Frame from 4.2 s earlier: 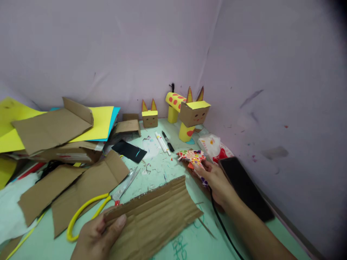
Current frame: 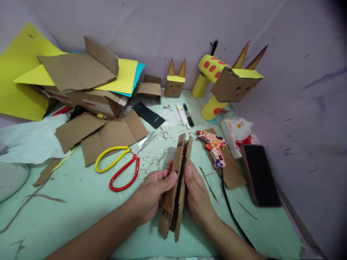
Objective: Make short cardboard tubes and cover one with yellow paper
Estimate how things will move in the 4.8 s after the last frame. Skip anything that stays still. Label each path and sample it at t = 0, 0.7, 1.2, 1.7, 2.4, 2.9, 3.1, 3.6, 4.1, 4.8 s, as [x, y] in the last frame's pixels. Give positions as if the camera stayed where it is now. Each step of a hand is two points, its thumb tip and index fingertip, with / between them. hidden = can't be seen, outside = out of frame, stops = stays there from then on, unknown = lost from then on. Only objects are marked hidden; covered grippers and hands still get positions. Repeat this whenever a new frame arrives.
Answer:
creased brown cardboard tube piece: [177, 185] [176, 183] [176, 182] [175, 183] [181, 183] [185, 185] [183, 188] [183, 189] [182, 195] [181, 197]
left hand: [183, 175]/[180, 186] [184, 175]/[184, 179] [185, 175]/[184, 174] [185, 176]/[183, 174] [186, 180]/[183, 180] [186, 185]/[177, 173] [176, 162]/[168, 148] [175, 144]/[174, 148] [180, 148]/[175, 148] [175, 148]/[171, 157]
right hand: [186, 164]/[175, 159] [186, 165]/[180, 152] [186, 167]/[182, 153] [187, 170]/[183, 156] [203, 144]/[192, 138] [203, 147]/[193, 136] [195, 150]/[182, 140] [188, 149]/[176, 140] [181, 150]/[169, 142] [177, 150]/[167, 142]

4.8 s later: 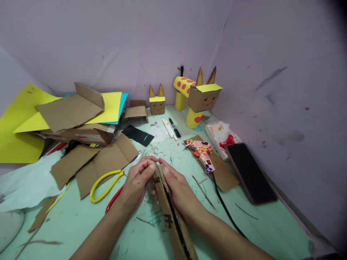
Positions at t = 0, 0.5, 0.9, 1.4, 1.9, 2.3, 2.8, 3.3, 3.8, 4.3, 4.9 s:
creased brown cardboard tube piece: [172, 212] [173, 213] [178, 215] [181, 217] [182, 221] [181, 221] [174, 211] [176, 208] stops
left hand: [158, 164]/[158, 173] [158, 164]/[160, 169] [159, 166]/[156, 173] [156, 172]/[161, 167] [157, 173]/[164, 172] [156, 173]/[161, 174] [159, 170]/[154, 166] [174, 183]/[166, 188] [176, 183]/[168, 188] [178, 182]/[172, 186] [179, 182]/[173, 186]
right hand: [162, 165]/[155, 158] [162, 166]/[157, 160] [161, 167]/[156, 162] [157, 171]/[152, 168] [155, 173]/[158, 174] [156, 175]/[156, 178] [170, 160]/[166, 163] [177, 158]/[172, 155] stops

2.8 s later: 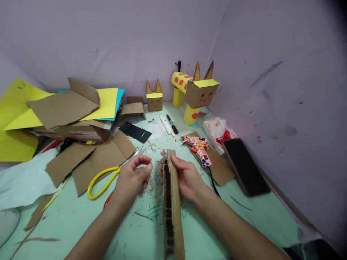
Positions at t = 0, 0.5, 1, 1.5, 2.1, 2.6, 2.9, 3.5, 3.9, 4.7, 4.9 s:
creased brown cardboard tube piece: [172, 204] [173, 201] [172, 202] [172, 202] [173, 201] [176, 197] [184, 177] [172, 170] [170, 191] [153, 204] [152, 199]
left hand: [157, 166]/[152, 162] [172, 177]/[164, 183] [173, 178]/[165, 183] [175, 177]/[170, 181] [176, 176]/[171, 181] [180, 183]/[172, 188] [182, 203]/[174, 186] [160, 190]/[159, 177] [150, 205]/[160, 192] [140, 192]/[141, 161] [144, 181]/[145, 159]
right hand: [168, 155]/[163, 159] [174, 154]/[169, 150] [176, 154]/[170, 149] [176, 155]/[171, 149] [176, 155]/[171, 149] [183, 152]/[178, 145] [205, 144]/[203, 139] [204, 152]/[204, 139] [181, 209]/[172, 175] [158, 201]/[148, 192] [155, 196]/[144, 187]

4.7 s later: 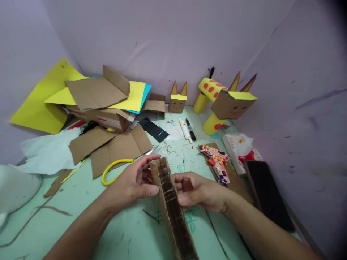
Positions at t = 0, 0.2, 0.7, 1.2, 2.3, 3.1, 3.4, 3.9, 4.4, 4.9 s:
creased brown cardboard tube piece: [172, 208] [170, 202] [170, 201] [171, 204] [171, 206] [171, 205] [172, 207] [171, 215] [158, 172] [153, 161]
left hand: [161, 192]/[161, 159] [165, 181]/[163, 158] [168, 177]/[165, 165] [169, 179]/[167, 167] [172, 178]/[164, 164] [177, 177]/[169, 167] [179, 175]/[170, 167] [176, 178]/[169, 169] [156, 162]/[148, 156] [133, 153]/[130, 153]
right hand: [181, 207]/[165, 194] [177, 202]/[160, 187] [173, 193]/[158, 184] [172, 198]/[159, 188] [169, 195]/[165, 189] [170, 197]/[171, 189] [170, 198]/[171, 189] [168, 197]/[170, 187] [164, 237]/[160, 181] [175, 187]/[181, 166]

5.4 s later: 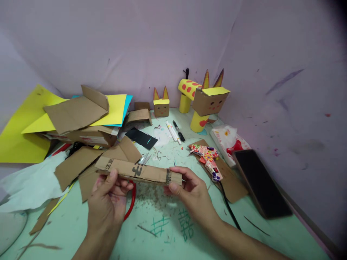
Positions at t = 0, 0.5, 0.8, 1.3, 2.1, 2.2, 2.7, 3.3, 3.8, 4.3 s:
creased brown cardboard tube piece: [139, 172] [142, 171] [142, 170] [138, 176] [148, 186] [149, 186] [148, 185] [148, 188] stops
left hand: [119, 171]/[114, 170] [125, 171]/[117, 169] [124, 173]/[123, 168] [138, 175]/[135, 166] [156, 186]/[155, 186] [156, 187]/[156, 189] [158, 188]/[154, 193] [120, 174]/[119, 169] [116, 170]/[121, 177] [120, 176]/[119, 182]
right hand: [168, 184]/[169, 171] [172, 176]/[172, 167] [173, 174]/[173, 167] [168, 180]/[169, 173] [157, 206]/[151, 200] [156, 206]/[152, 205] [156, 210]/[150, 209] [158, 208]/[163, 211] [159, 204]/[157, 199] [159, 209]/[156, 197]

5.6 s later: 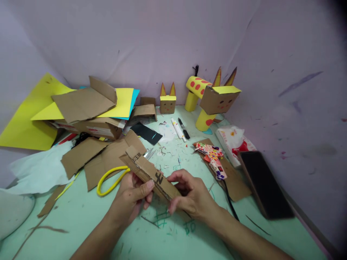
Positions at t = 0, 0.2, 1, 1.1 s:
creased brown cardboard tube piece: [155, 178] [151, 175] [147, 173] [146, 173]
left hand: [158, 181]/[154, 173] [158, 179]/[152, 171] [153, 170]/[147, 174] [150, 169]/[144, 172]
right hand: [162, 212]/[165, 185] [167, 206]/[164, 188] [166, 200]/[163, 177] [168, 201]/[165, 177]

